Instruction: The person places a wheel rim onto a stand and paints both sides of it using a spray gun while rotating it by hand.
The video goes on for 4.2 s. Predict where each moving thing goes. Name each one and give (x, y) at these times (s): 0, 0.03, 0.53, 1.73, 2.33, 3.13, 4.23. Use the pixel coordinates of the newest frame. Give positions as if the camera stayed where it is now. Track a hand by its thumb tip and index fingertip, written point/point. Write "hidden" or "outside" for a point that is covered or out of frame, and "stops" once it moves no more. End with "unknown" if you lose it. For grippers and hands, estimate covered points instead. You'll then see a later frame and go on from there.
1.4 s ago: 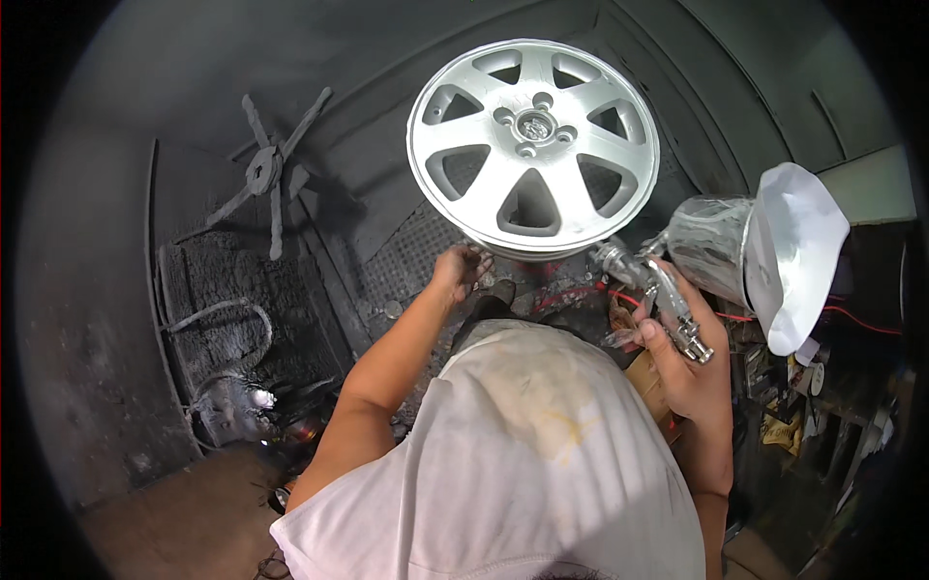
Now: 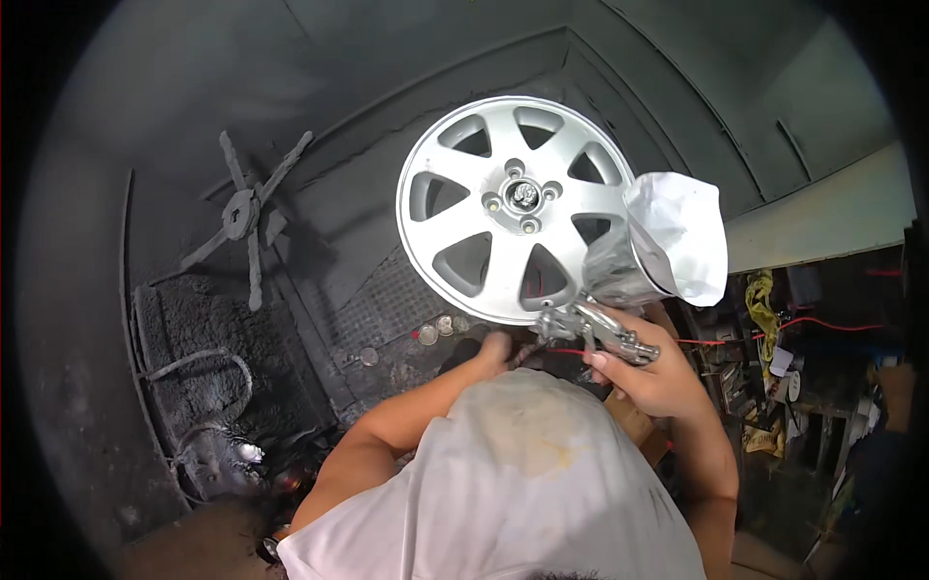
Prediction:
metal spray gun with paint cup and white filter: (624, 283) (621, 278) (705, 209) (576, 379) (343, 417) (185, 433) (184, 471)
red air hose: (566, 351) (560, 347) (646, 338) (513, 406) (504, 472) (326, 510) (342, 508)
left hand: (517, 334)/(526, 330) (521, 329)/(531, 326) (510, 324)/(514, 315) (453, 450)/(443, 440) (437, 576)/(443, 574) (480, 546)/(480, 542) (436, 444)/(437, 426)
right hand: (599, 357)/(588, 313) (590, 356)/(578, 312) (648, 254)/(653, 211) (563, 399)/(566, 389) (368, 426)/(365, 406) (186, 450)/(196, 431) (556, 373)/(572, 368)

